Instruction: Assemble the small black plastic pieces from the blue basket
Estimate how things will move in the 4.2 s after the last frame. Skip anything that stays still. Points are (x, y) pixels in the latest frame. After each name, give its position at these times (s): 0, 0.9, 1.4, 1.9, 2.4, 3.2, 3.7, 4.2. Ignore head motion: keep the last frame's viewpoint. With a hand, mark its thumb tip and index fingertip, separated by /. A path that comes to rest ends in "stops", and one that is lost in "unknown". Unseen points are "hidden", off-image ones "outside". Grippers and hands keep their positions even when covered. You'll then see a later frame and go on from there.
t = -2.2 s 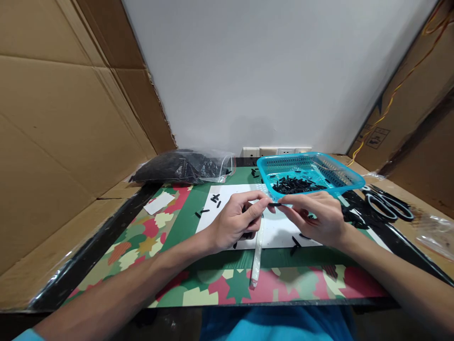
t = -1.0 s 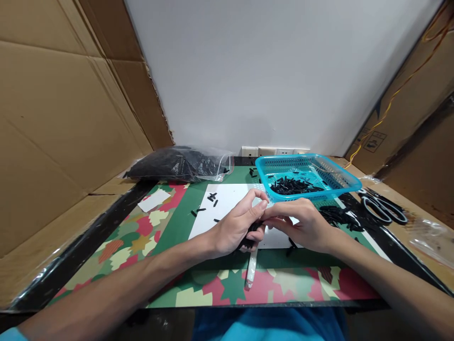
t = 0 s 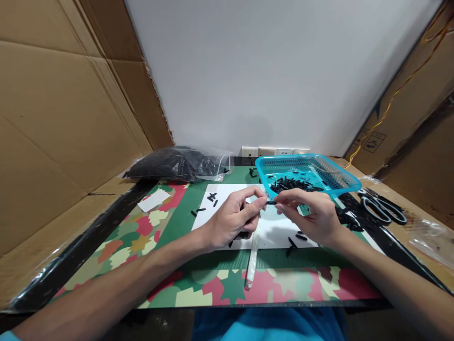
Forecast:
bunch of small black plastic pieces: (245, 229) (245, 230) (243, 231) (244, 230) (244, 230) (252, 241) (250, 237) (244, 232)
small black plastic piece: (272, 202) (272, 202) (271, 202) (271, 202) (273, 213) hidden hidden hidden
left hand: (265, 200)/(261, 209) (265, 200)/(263, 207) (263, 199)/(263, 207) (264, 199)/(264, 207) (263, 197)/(265, 205) (266, 199)/(279, 217) (262, 196)/(276, 216) (261, 191)/(271, 212)
right hand: (280, 206)/(277, 204) (279, 207)/(276, 205) (280, 207)/(277, 206) (280, 207)/(277, 206) (283, 215)/(283, 219) (266, 229)/(258, 221) (271, 228)/(261, 227) (275, 225)/(265, 220)

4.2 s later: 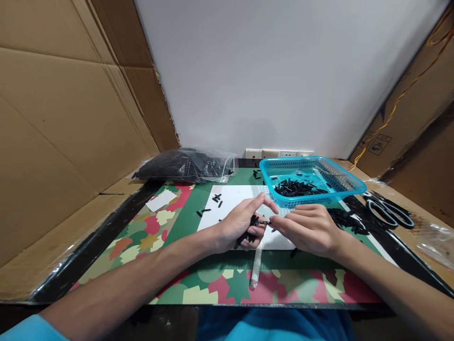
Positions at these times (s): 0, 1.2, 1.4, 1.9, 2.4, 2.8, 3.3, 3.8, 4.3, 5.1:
bunch of small black plastic pieces: (250, 231) (248, 228) (254, 236) (255, 240) (249, 232) stops
small black plastic piece: (265, 223) (275, 228) stops
small black plastic piece: hidden hidden hidden hidden (269, 214) (274, 207) stops
small black plastic piece: hidden (312, 267) (307, 298) (315, 300) stops
left hand: (266, 192)/(275, 212) (263, 190)/(272, 208) (267, 195)/(278, 216) (270, 198)/(279, 220) (266, 190)/(274, 206) (273, 198)/(269, 211) stops
right hand: (280, 225)/(270, 221) (288, 214)/(294, 219) (273, 224)/(269, 223) (269, 229)/(264, 228) (278, 217)/(277, 218) (280, 208)/(281, 212) (280, 213)/(276, 208) (281, 211)/(278, 210) stops

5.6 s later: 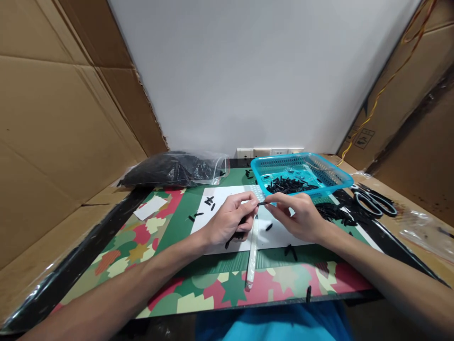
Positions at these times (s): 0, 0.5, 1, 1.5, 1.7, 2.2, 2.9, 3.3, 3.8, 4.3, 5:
bunch of small black plastic pieces: (240, 230) (240, 233) (240, 234) (240, 235) (241, 231) (246, 237) (250, 240) (247, 238) (243, 236) (244, 237) (245, 233)
small black plastic piece: (261, 204) (265, 208) (266, 205) (266, 206) (280, 182) hidden hidden hidden hidden hidden hidden
small black plastic piece: hidden hidden hidden hidden hidden hidden hidden (255, 218) (262, 210) (262, 209) (263, 205)
left hand: (259, 199)/(254, 213) (261, 202)/(256, 215) (261, 203)/(257, 212) (263, 205)/(261, 212) (257, 196)/(264, 212) (250, 193)/(271, 204) (257, 198)/(272, 206) (256, 197)/(271, 209) (263, 203)/(261, 218) (262, 200)/(259, 218) (260, 196)/(260, 214)
right hand: (269, 207)/(266, 207) (273, 212)/(271, 213) (275, 209)/(271, 207) (275, 208)/(271, 209) (285, 185)/(284, 185) (260, 225)/(250, 223) (263, 224)/(254, 223) (268, 216)/(259, 219) (274, 209)/(269, 211) (272, 211)/(267, 209) (273, 206)/(268, 206)

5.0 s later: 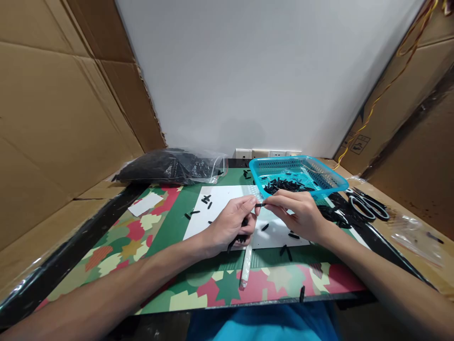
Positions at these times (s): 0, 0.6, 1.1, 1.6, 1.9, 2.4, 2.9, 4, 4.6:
bunch of small black plastic pieces: (241, 232) (240, 235) (240, 234) (238, 232) (238, 235) (243, 243) (244, 246) (238, 232) (237, 233)
small black plastic piece: (260, 205) (261, 206) (263, 205) (281, 184) hidden hidden hidden hidden hidden
left hand: (257, 196)/(257, 214) (259, 198)/(255, 216) (260, 198)/(256, 216) (254, 196)/(258, 214) (251, 193)/(256, 216) (255, 198)/(259, 224) (259, 200)/(261, 223) (259, 198)/(254, 215) (259, 198)/(254, 214)
right hand: (270, 207)/(265, 206) (271, 208)/(266, 209) (271, 209)/(268, 209) (283, 187)/(287, 194) (264, 211)/(262, 212) (255, 231)/(247, 230) (261, 238)/(251, 233) (271, 208)/(267, 209) (271, 207)/(267, 208)

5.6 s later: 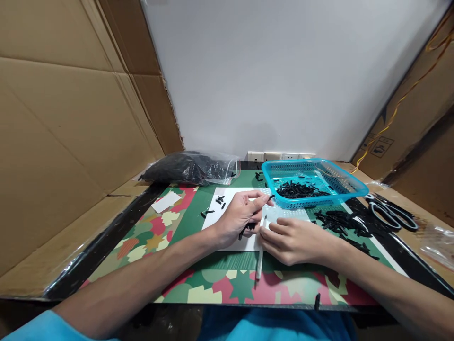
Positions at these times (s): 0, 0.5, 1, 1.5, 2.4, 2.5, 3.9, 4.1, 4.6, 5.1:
white craft knife: (260, 254) (296, 261) (325, 238) (324, 240) (321, 239) (321, 240) (311, 250) (311, 241) (326, 244) (328, 244)
right hand: (267, 243)/(266, 241) (288, 244)/(277, 242) (292, 217)/(292, 216) (292, 219)/(292, 220) (289, 213)/(289, 216) (288, 213)/(288, 217) (288, 221)/(281, 219) (289, 215)/(286, 217) (289, 213)/(290, 215) (288, 213)/(291, 218)

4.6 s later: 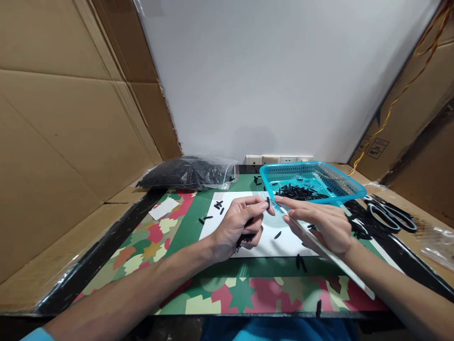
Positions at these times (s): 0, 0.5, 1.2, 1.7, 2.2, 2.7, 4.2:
left hand: (267, 203)/(269, 216) (269, 205)/(269, 217) (270, 205)/(270, 218) (271, 206)/(270, 218) (272, 212)/(272, 221) (273, 213)/(276, 223) (272, 211)/(275, 225)
right hand: (287, 218)/(288, 220) (286, 218)/(289, 223) (286, 220)/(289, 225) (285, 220)/(289, 225) (285, 222)/(294, 235) (286, 224)/(296, 238) (287, 221)/(288, 226)

